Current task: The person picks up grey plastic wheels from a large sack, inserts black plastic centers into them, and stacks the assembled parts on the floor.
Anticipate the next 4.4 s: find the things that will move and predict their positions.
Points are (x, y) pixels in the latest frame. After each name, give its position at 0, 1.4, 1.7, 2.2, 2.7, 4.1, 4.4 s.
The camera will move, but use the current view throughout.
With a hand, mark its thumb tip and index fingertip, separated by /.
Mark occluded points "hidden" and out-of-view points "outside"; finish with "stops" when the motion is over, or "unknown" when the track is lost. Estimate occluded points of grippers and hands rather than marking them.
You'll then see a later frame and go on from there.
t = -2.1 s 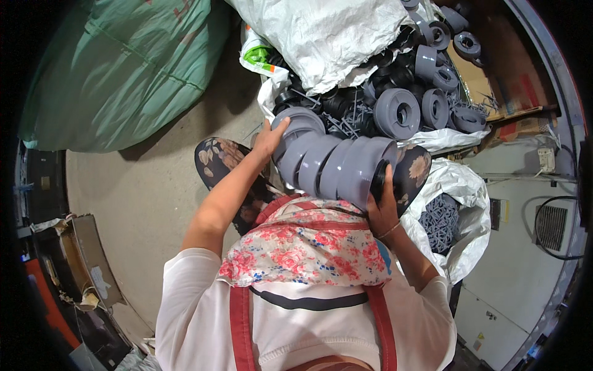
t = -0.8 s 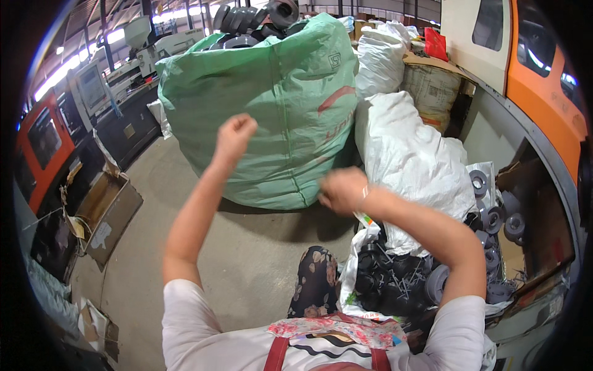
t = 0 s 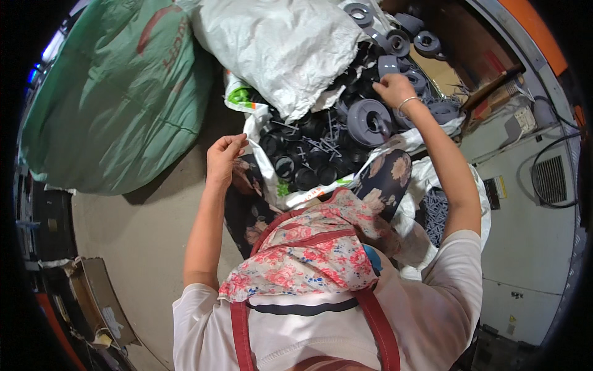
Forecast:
grey plastic wheel: (389, 69) (302, 107) (322, 104) (323, 113) (320, 106) (306, 134) (306, 134)
grey plastic wheel: (370, 122) (370, 122) (370, 122) (370, 122) (370, 122) (327, 106) (327, 113)
black plastic center: hidden (355, 102) (335, 112) (334, 120) (330, 110) hidden hidden
left hand: (240, 138)/(244, 136) (305, 109)/(305, 111) (313, 104)/(322, 107) (314, 108)/(325, 111) (326, 120)/(322, 110) (319, 105)/(326, 107) (318, 109)/(328, 112)
right hand: (375, 85)/(382, 85) (362, 98)/(360, 94) (333, 108)/(338, 98) (345, 134)/(328, 106) (341, 111)/(343, 133) (339, 120)/(339, 97) (338, 128)/(336, 103)

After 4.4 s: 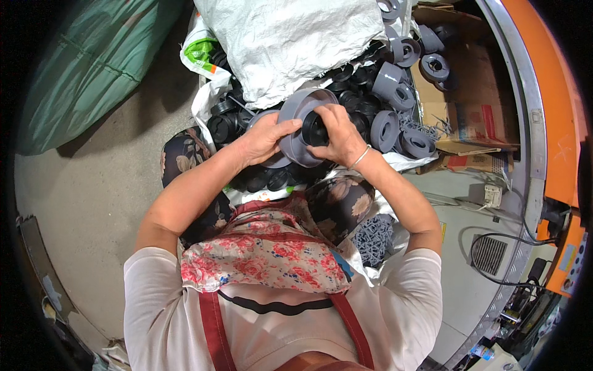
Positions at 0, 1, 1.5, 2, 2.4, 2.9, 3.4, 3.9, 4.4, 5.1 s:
grey plastic wheel: (309, 127) (278, 132) stops
grey plastic wheel: hidden (323, 107) (334, 101) (329, 130) (325, 144) (321, 133) (318, 138) (317, 140) (315, 139) (269, 122)
black plastic center: (316, 129) (283, 135) (274, 135) hidden hidden hidden hidden hidden hidden hidden
black plastic center: hidden hidden (349, 138) (338, 129) (332, 146) (330, 134) (323, 140) (324, 142) (325, 139) (273, 126)
left hand: (300, 118)/(307, 120) (299, 144)/(296, 126) (333, 125)/(327, 100) (318, 137)/(323, 122) (313, 138)/(320, 130) (315, 150)/(317, 125) (310, 145)/(317, 126) (307, 143)/(314, 130) (308, 145)/(311, 128) (291, 138)/(290, 123)
right hand: (311, 141)/(321, 109) (322, 105)/(328, 110) (350, 130)/(355, 130) (329, 150)/(344, 108) (337, 166)/(325, 137) (322, 152)/(332, 116) (321, 159)/(318, 126) (321, 161)/(319, 124) (313, 147)/(327, 120) (383, 81)/(407, 88)

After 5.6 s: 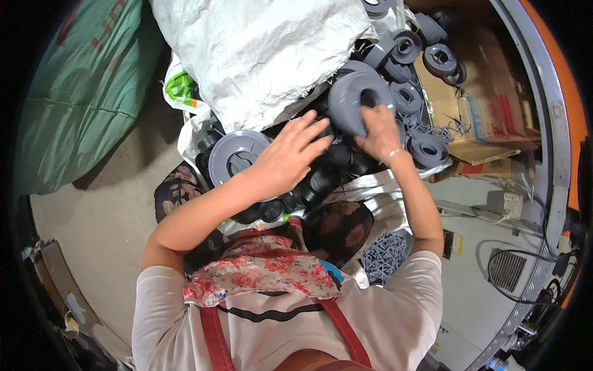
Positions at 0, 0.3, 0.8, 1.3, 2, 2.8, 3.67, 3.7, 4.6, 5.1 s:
grey plastic wheel: (360, 104) (336, 150) (262, 122) (294, 181) (283, 156) (248, 132) stops
grey plastic wheel: (357, 72) (357, 72) (357, 72) (357, 72) (357, 72) (351, 96) (318, 136) (320, 139) (308, 151) (259, 101)
black plastic center: (320, 132) (320, 132) (315, 131) (307, 177) (276, 154) (246, 132) (246, 132) (246, 132) (246, 132) hidden
black plastic center: hidden hidden hidden hidden hidden hidden (342, 129) (335, 135) (321, 163) (258, 95)
left hand: (308, 165)/(330, 139) (329, 180)/(322, 144) (270, 127)/(264, 112) (282, 173)/(292, 161) (294, 198)/(269, 142) (300, 125)/(276, 84) (303, 143)/(310, 131) (306, 147)/(313, 134) (315, 202)/(300, 145) (300, 137)/(296, 107)
right hand: (361, 137)/(364, 114) (370, 129)/(371, 123) (318, 127)/(327, 121) (305, 191)/(308, 143) (316, 157)/(311, 186) (398, 90)/(365, 82) (356, 124)/(359, 110) (347, 132)/(353, 115) (326, 168)/(313, 164) (371, 142)/(386, 132)

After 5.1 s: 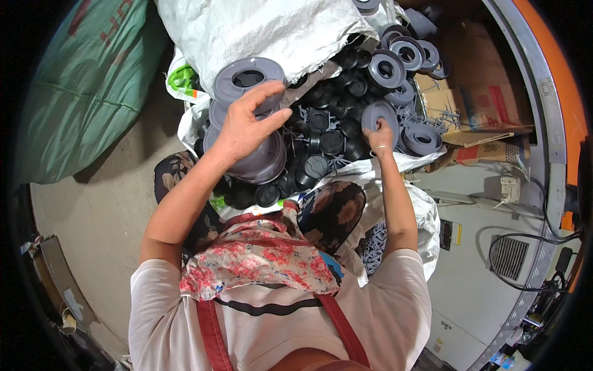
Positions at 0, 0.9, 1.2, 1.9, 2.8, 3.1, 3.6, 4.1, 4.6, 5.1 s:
grey plastic wheel: (255, 156) hidden hidden hidden (252, 154) (244, 157) (238, 167) hidden hidden hidden
grey plastic wheel: (233, 146) (233, 146) (233, 146) (233, 146) (234, 146) (226, 149) (221, 161) hidden hidden hidden
grey plastic wheel: (239, 116) (239, 116) (239, 116) (239, 116) (245, 119) (236, 123) (221, 134) hidden hidden hidden
grey plastic wheel: (249, 85) (246, 86) (246, 86) (246, 86) (252, 89) (245, 92) (223, 100) hidden hidden hidden
grey plastic wheel: (380, 123) (317, 131) (306, 151) (280, 168) (230, 78) (219, 83) (194, 88) hidden hidden hidden
black plastic center: hidden (334, 125) (320, 139) (304, 152) (235, 67) (225, 70) hidden hidden hidden hidden
left hand: (287, 114)/(283, 88) (306, 126)/(315, 121) (300, 147)/(306, 134) (283, 157)/(296, 141) (237, 108)/(244, 68) (221, 114)/(228, 73) (194, 131)/(198, 79) unknown
right hand: (362, 129)/(377, 119) (345, 117)/(346, 113) (314, 164)/(331, 113) (306, 168)/(304, 129) (279, 150)/(279, 153) (271, 148)/(267, 150) (276, 150)/(282, 144) unknown

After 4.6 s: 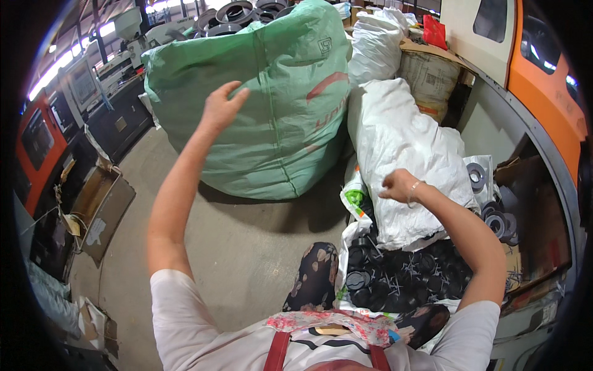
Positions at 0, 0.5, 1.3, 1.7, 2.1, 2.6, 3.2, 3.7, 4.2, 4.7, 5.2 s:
grey plastic wheel: hidden hidden (479, 237) (474, 242) (418, 283) stops
grey plastic wheel: hidden hidden hidden (469, 247) (453, 284) (460, 281) stops
grey plastic wheel: hidden hidden (495, 226) (495, 226) (495, 226) (495, 226) (450, 258) (383, 277) stops
grey plastic wheel: hidden hidden (489, 212) (489, 212) (489, 212) (489, 212) (466, 233) (422, 255) stops
grey plastic wheel: hidden hidden hidden hidden (482, 229) (470, 231) (442, 263) (398, 268) hidden hidden hidden
grey plastic wheel: hidden hidden (486, 259) (486, 259) (486, 259) (486, 259) (486, 259) (480, 265) (439, 253) (444, 260) (444, 260)
grey plastic wheel: hidden hidden (506, 223) (506, 223) (506, 223) (506, 223) (506, 223) (506, 223) (506, 223) (495, 236) (454, 249)
grey plastic wheel: hidden hidden (513, 233) (513, 233) (513, 233) (513, 233) (513, 233) (513, 233) (513, 233) (506, 235) (447, 237)
left hand: (245, 91)/(238, 84) (386, 219)/(388, 216) (361, 318)/(377, 301) (362, 322)/(372, 305) (363, 321)/(372, 305) (352, 323)/(362, 311) (363, 320)/(375, 303) (355, 321)/(367, 305) (354, 321)/(367, 304) (347, 327)/(360, 309) (355, 323)/(366, 306)
right hand: (379, 196)/(385, 187) (454, 239)/(459, 232) (483, 246)/(485, 257) (473, 256)/(475, 262) (476, 248)/(481, 243) (468, 235)/(473, 228) (450, 276)/(452, 258) (470, 272)/(469, 273) (485, 239)/(489, 240) (494, 242)/(504, 247) (473, 274)/(478, 271)

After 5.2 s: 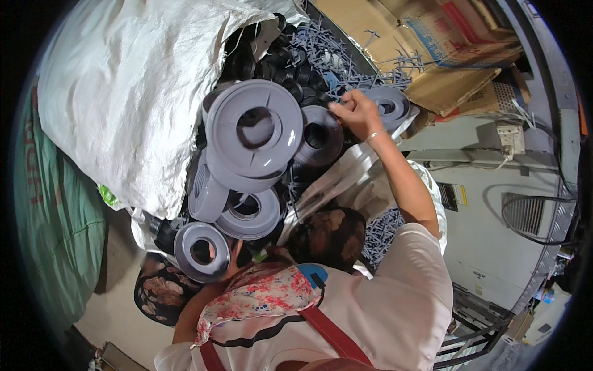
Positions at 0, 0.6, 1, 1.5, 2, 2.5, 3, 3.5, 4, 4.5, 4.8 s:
grey plastic wheel: (202, 251) (202, 251) (198, 252) (191, 267) (156, 278) (165, 280) (179, 300) (182, 302) (187, 304) (189, 306) (200, 304)
grey plastic wheel: (255, 128) (272, 131) (272, 131) hidden hidden hidden hidden hidden hidden hidden hidden
grey plastic wheel: (232, 109) (255, 99) (255, 99) hidden hidden hidden hidden hidden hidden hidden hidden
grey plastic wheel: (386, 107) (390, 112) (326, 91) (248, 160) stops
black plastic center: hidden hidden hidden hidden (219, 180) (223, 206) (208, 255) (217, 253) (221, 263) (218, 266) (225, 269)
left hand: (250, 265)/(239, 241) (254, 268)/(243, 242) (254, 256)/(244, 229) (249, 263)/(237, 245) (173, 256)/(168, 241) (184, 255)/(186, 238) (185, 269)/(196, 252) (198, 273)/(203, 251) (197, 271)/(209, 256) (195, 269)/(207, 258) (202, 263)/(216, 256)
right hand: (333, 111)/(341, 97) (359, 112)/(370, 105) (307, 121)/(324, 90) (233, 248)/(204, 239) (214, 173)/(214, 156) (221, 202)/(229, 196) (224, 269)/(195, 241) (204, 262)/(221, 243) (241, 266)/(204, 261) (233, 270)/(201, 260) (246, 273)/(211, 271)

